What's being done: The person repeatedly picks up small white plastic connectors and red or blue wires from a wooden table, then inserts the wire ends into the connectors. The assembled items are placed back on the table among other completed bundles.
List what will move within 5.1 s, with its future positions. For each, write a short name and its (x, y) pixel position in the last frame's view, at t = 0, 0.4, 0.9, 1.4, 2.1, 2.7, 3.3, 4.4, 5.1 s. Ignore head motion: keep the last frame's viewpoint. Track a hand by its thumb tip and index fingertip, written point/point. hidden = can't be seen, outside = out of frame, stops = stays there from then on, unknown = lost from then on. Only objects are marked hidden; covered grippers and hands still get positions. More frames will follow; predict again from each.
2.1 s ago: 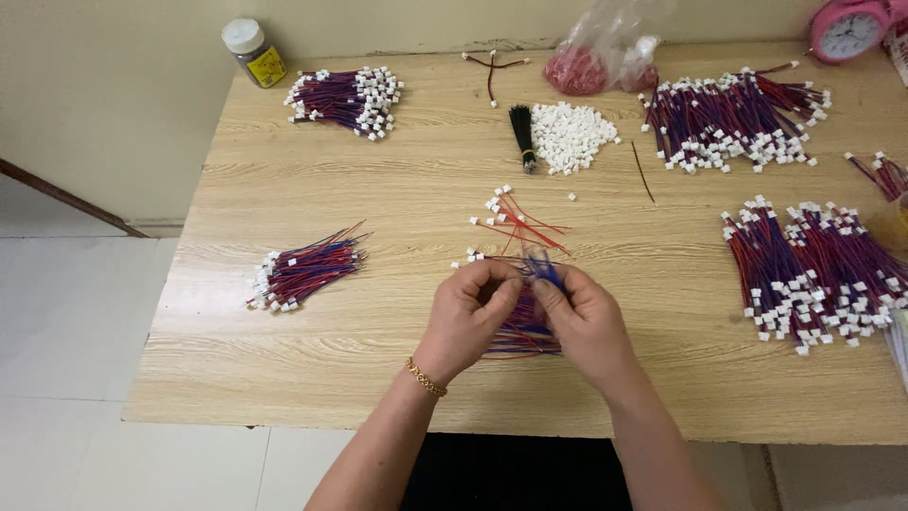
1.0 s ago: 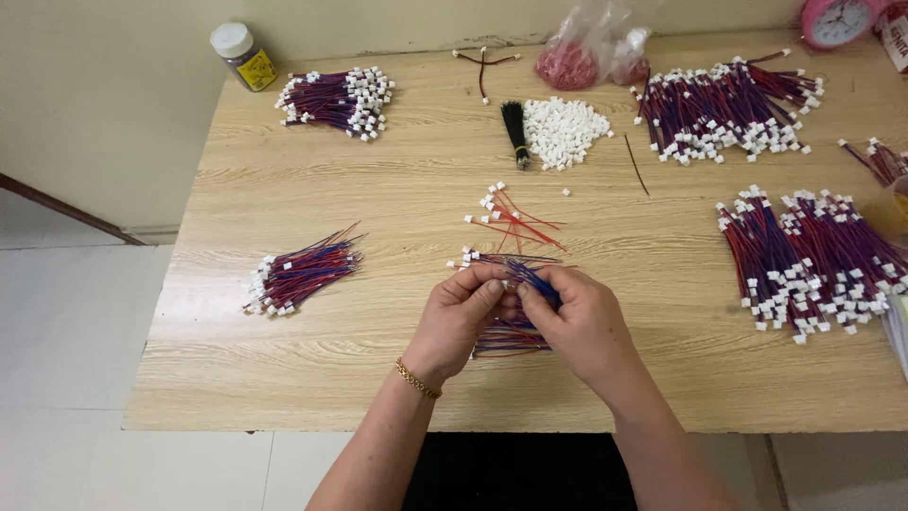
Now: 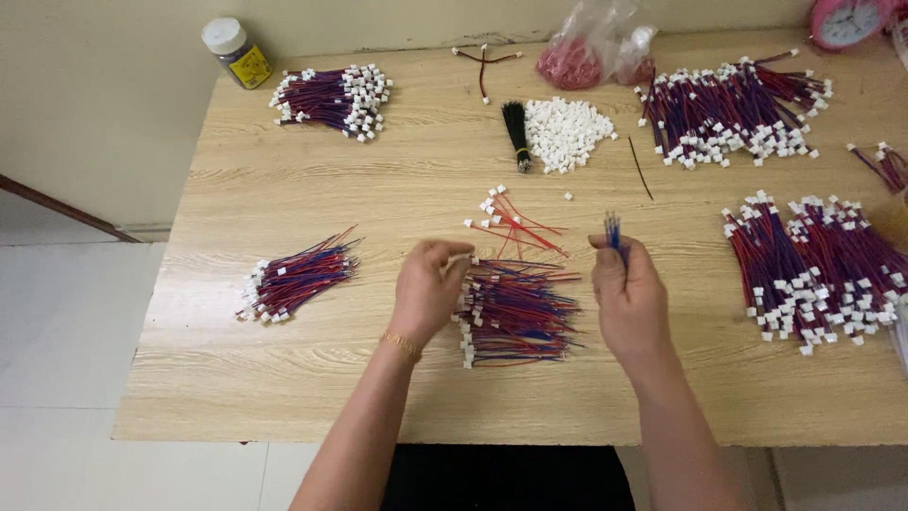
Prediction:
bunch of blue wires: (614, 238) (571, 256) (562, 264) (552, 285) (550, 293) (547, 294) (546, 296) (563, 258) (556, 281)
red wire with white connector: (501, 236) (503, 234) (479, 209) (520, 276) (517, 291) (516, 294) (518, 294) hidden hidden
red wire with white connector: hidden hidden hidden (513, 232) (513, 232) (513, 232) (513, 232) (510, 227) (507, 274)
left hand: (466, 261)/(469, 248) (473, 228)/(469, 222) (453, 208)/(456, 199) (519, 284)/(520, 274) (509, 288)/(517, 280) (507, 291)/(514, 280) (508, 293)/(515, 282) (489, 226)/(482, 218) (497, 283)/(495, 266)
right hand: (608, 249)/(593, 251) (571, 263)/(559, 269) (557, 272)/(549, 287) (544, 286)/(534, 293) (527, 293)/(525, 291) (528, 296)/(527, 295) (526, 297)/(534, 297) (564, 264)/(559, 276) (537, 290)/(537, 289)

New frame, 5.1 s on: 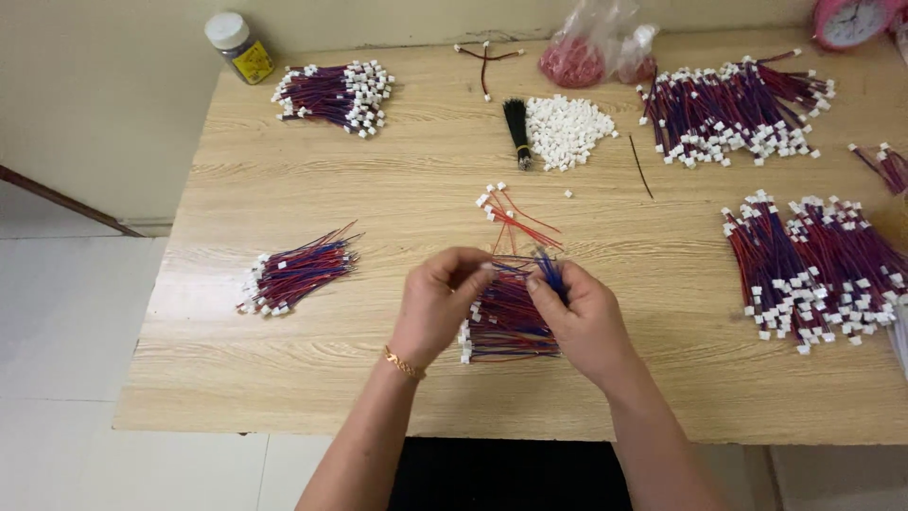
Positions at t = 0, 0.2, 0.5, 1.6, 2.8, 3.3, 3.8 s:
bunch of blue wires: (550, 273) (549, 286) (538, 292) (526, 291) (575, 247) (550, 257) (530, 278)
red wire with white connector: (502, 265) (511, 277) (507, 288) (508, 289) hidden hidden hidden
red wire with white connector: (522, 227) (522, 227) (522, 227) (522, 227) (518, 225) (504, 220) (517, 272)
left hand: (492, 275)/(491, 258) (499, 284)/(502, 272) (494, 287)/(501, 275) (501, 291)/(505, 282) (488, 222)/(490, 210) (482, 217)/(485, 204) (506, 282)/(505, 267)
right hand: (532, 281)/(532, 280) (529, 289)/(528, 284) (518, 294)/(517, 291) (515, 291)/(517, 290) (573, 250)/(566, 264) (555, 263)/(546, 268) (527, 281)/(520, 285)

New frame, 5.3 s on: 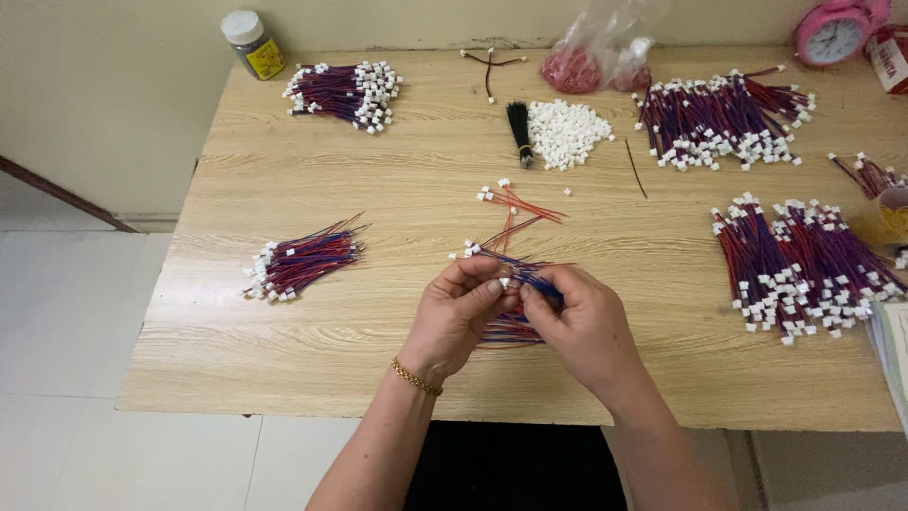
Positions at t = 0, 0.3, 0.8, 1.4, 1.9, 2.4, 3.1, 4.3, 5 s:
bunch of blue wires: (541, 285) (536, 283) (525, 275) (571, 239) (553, 249) (561, 250) (553, 263) (551, 293) (537, 288)
red wire with white connector: (516, 206) (516, 206) (516, 206) (519, 201) (523, 207) (522, 209) (499, 217) (514, 283) (508, 291)
left hand: (500, 284)/(498, 265) (499, 285)/(494, 268) (499, 280)/(498, 267) (488, 203)/(496, 196) (503, 189)/(504, 184) (504, 190)/(504, 188) (491, 208)/(500, 196) (501, 291)/(507, 281) (491, 290)/(500, 281)
right hand: (524, 287)/(528, 287) (520, 283)/(524, 283) (515, 276)/(516, 277) (566, 247)/(557, 259) (550, 254)/(543, 265) (560, 257)/(551, 267) (550, 270)/(542, 270) (533, 293)/(536, 287) (518, 293)/(524, 291)

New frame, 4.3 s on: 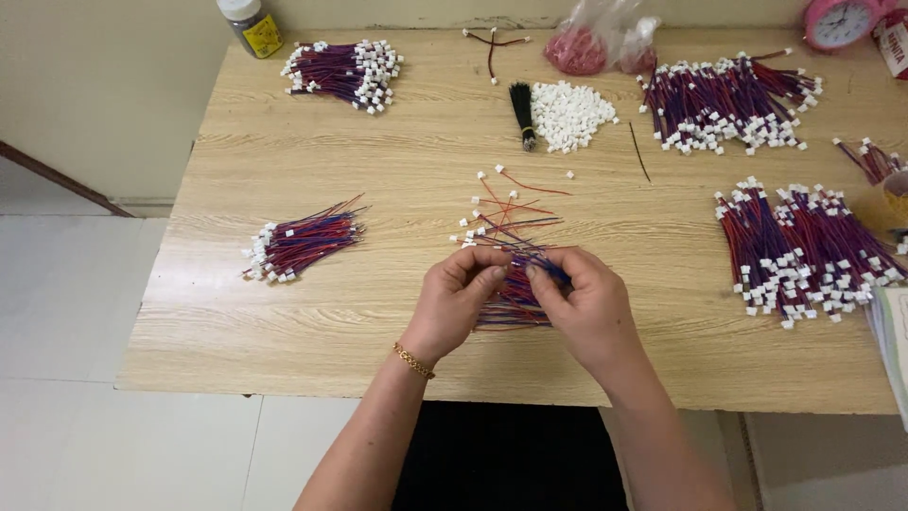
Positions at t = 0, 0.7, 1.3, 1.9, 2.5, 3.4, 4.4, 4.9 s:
bunch of blue wires: (550, 270) (537, 265) (522, 271) (561, 226) (531, 244) (526, 256) (536, 256) (533, 259)
red wire with white connector: hidden hidden hidden hidden (494, 226) (526, 243) (512, 253) (507, 258)
left hand: (500, 270)/(506, 260) (490, 268)/(499, 260) (499, 269)/(503, 265) (476, 225)/(464, 213) (470, 220)/(474, 211) (495, 256)/(501, 245) (496, 258)/(504, 238) (488, 262)/(497, 254)
right hand: (532, 270)/(535, 264) (517, 270)/(524, 268) (512, 272)/(515, 267) (555, 234)/(549, 244) (531, 249)/(528, 243) (519, 261)/(515, 258) (523, 259)/(523, 254) (519, 264)/(517, 259)

